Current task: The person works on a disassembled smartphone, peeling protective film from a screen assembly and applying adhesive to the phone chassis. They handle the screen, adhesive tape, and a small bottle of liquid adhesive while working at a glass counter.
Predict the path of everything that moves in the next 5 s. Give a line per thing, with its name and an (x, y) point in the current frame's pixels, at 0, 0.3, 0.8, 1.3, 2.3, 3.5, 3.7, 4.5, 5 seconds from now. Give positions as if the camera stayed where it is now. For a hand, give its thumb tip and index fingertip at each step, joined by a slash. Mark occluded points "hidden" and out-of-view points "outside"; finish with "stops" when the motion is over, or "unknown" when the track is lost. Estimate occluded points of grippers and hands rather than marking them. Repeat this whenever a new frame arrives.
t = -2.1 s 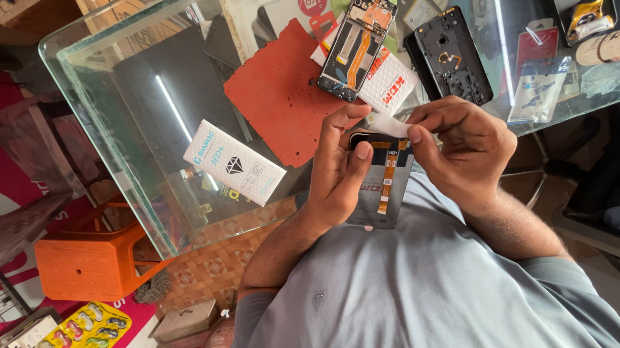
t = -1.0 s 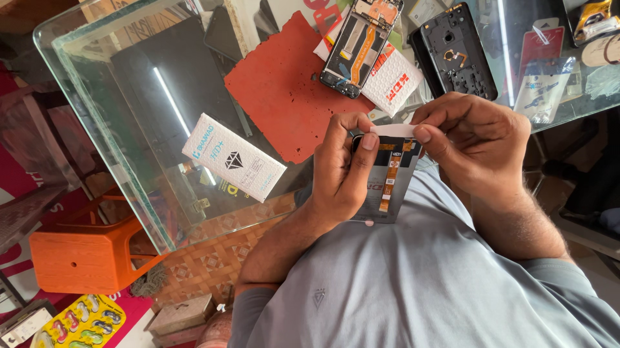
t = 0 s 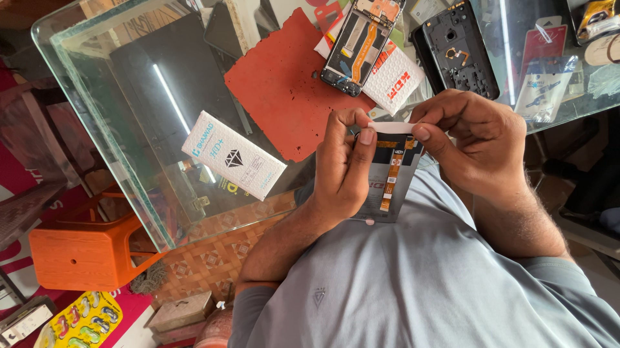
phone screen assembly with orange flex cable: (383, 178) (383, 178) (382, 176) (389, 180) (417, 203) (395, 184) stops
white adhesive tape strip: (392, 128) (392, 128) (392, 126) (426, 136) (441, 106) (401, 147) (401, 145) stops
left hand: (369, 133)/(371, 125) (370, 133)/(370, 124) (369, 131)/(370, 123) (389, 159)/(383, 140) (409, 208)/(398, 200) (385, 165)/(388, 142) (381, 157)/(380, 145) (378, 147)/(377, 138) (377, 148)/(375, 138)
right hand: (418, 129)/(425, 122) (419, 131)/(426, 123) (417, 129)/(425, 128) (457, 119)/(462, 116) (474, 118)/(479, 120) (433, 142)/(440, 146) (431, 140)/(441, 144) (430, 136)/(439, 138) (429, 139)/(437, 141)

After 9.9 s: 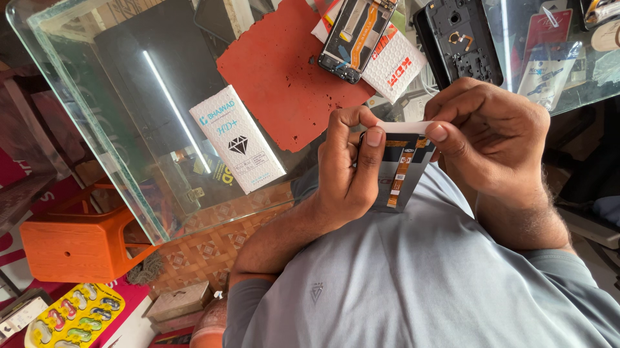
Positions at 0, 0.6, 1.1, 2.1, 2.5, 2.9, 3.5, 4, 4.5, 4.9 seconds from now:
left hand: (378, 132)/(376, 126) (372, 135)/(375, 124) (375, 138)/(376, 122) (373, 133)/(376, 128) (370, 133)/(372, 126) (368, 134)/(371, 127) (370, 137)/(372, 129) (369, 136)/(370, 127) stops
right hand: (432, 126)/(437, 132) (429, 130)/(436, 134) (428, 131)/(435, 135) (437, 135)/(431, 128) (441, 135)/(435, 125) (429, 130)/(433, 134) (427, 135)/(434, 133) (425, 135)/(433, 133) (427, 135)/(430, 134) (430, 150)/(427, 120)

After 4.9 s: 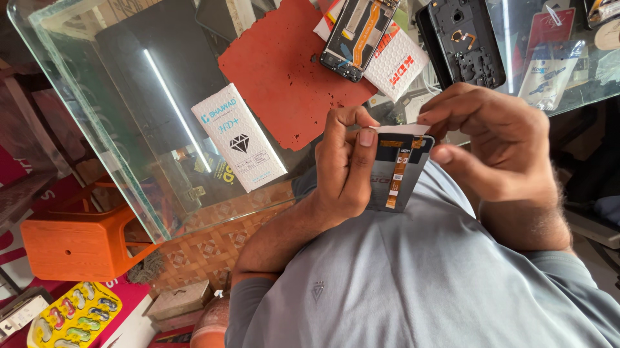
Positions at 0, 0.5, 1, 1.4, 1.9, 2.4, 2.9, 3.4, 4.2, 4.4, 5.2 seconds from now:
phone screen assembly with orange flex cable: (391, 172) (391, 171) (394, 177) (394, 179) (390, 178) (392, 184) (394, 181) (412, 189) (395, 189) (396, 190) (383, 171)
white adhesive tape strip: (401, 130) (391, 131) (404, 143) (399, 146) (394, 145) (392, 150) (401, 152) (418, 190) (400, 169) (398, 171) (386, 119)
left hand: (368, 133)/(372, 125) (363, 141)/(372, 118) (385, 142)/(383, 138) (386, 148)/(385, 143) (375, 152)/(379, 127) (406, 149)/(402, 145) (394, 157)/(396, 147) (399, 187)/(401, 181) (384, 175)/(388, 148) (387, 180)/(387, 151) (370, 132)/(382, 113)
right hand: (433, 149)/(431, 119) (416, 134)/(420, 126) (417, 153)/(424, 133) (414, 143)/(422, 142) (419, 140)/(420, 146) (426, 146)/(417, 147) (443, 178)/(435, 159) (412, 209)/(419, 174) (421, 171)/(417, 156) (423, 165)/(433, 153) (404, 160)/(407, 124)

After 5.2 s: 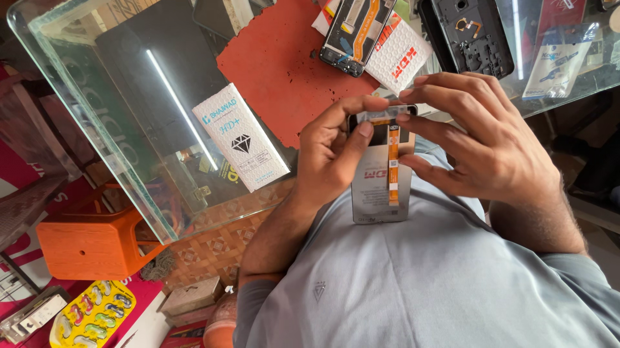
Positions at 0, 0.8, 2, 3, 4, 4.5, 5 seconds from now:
phone screen assembly with orange flex cable: (382, 166) (387, 179) (390, 164) (389, 169) (391, 169) (391, 176) (392, 181)
white adhesive tape strip: (384, 113) hidden (389, 105) (389, 112) (393, 111) (397, 123) (396, 127)
left hand: (368, 127)/(380, 107) (384, 148)/(372, 85) (383, 140)/(393, 90) (392, 130)/(396, 102) (392, 125)/(398, 100) (388, 135)/(398, 113) (402, 120)/(413, 119)
right hand: (403, 154)/(405, 117) (398, 151)/(382, 115) (400, 132)/(408, 123) (410, 113)/(421, 112) (415, 111)/(421, 104) (409, 130)/(419, 109) (422, 123)/(427, 128)

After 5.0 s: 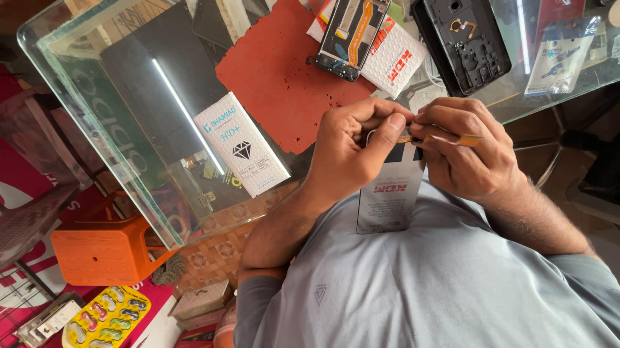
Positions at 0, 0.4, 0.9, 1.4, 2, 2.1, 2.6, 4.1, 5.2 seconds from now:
phone screen assembly with orange flex cable: (390, 184) (388, 186) (385, 182) (405, 184) (402, 180) (397, 179) (396, 178) (474, 73) (476, 40)
white adhesive tape strip: (392, 129) (392, 132) (391, 135) (405, 184) (405, 170) (400, 165) (397, 168) hidden hidden
open phone chassis with orange ribbon: (353, 30) (353, 30) (353, 30) (353, 30) (353, 30) (353, 30) (353, 30) (368, 25) (293, 61)
left hand: (398, 122)/(409, 121) (400, 132)/(405, 131) (394, 139)/(399, 126) (402, 190)/(395, 163) (380, 186)/(376, 164) (379, 178)/(373, 155) (394, 183)/(387, 156) (370, 79)/(335, 46) (307, 107)/(278, 95)
right hand: (419, 124)/(423, 130) (411, 143)/(414, 130) (404, 186)/(402, 151) (415, 195)/(425, 151) (434, 162)/(414, 150) (428, 153)/(421, 137) (410, 154)/(410, 163) (533, 63)/(545, 43) (534, 30)/(547, 7)

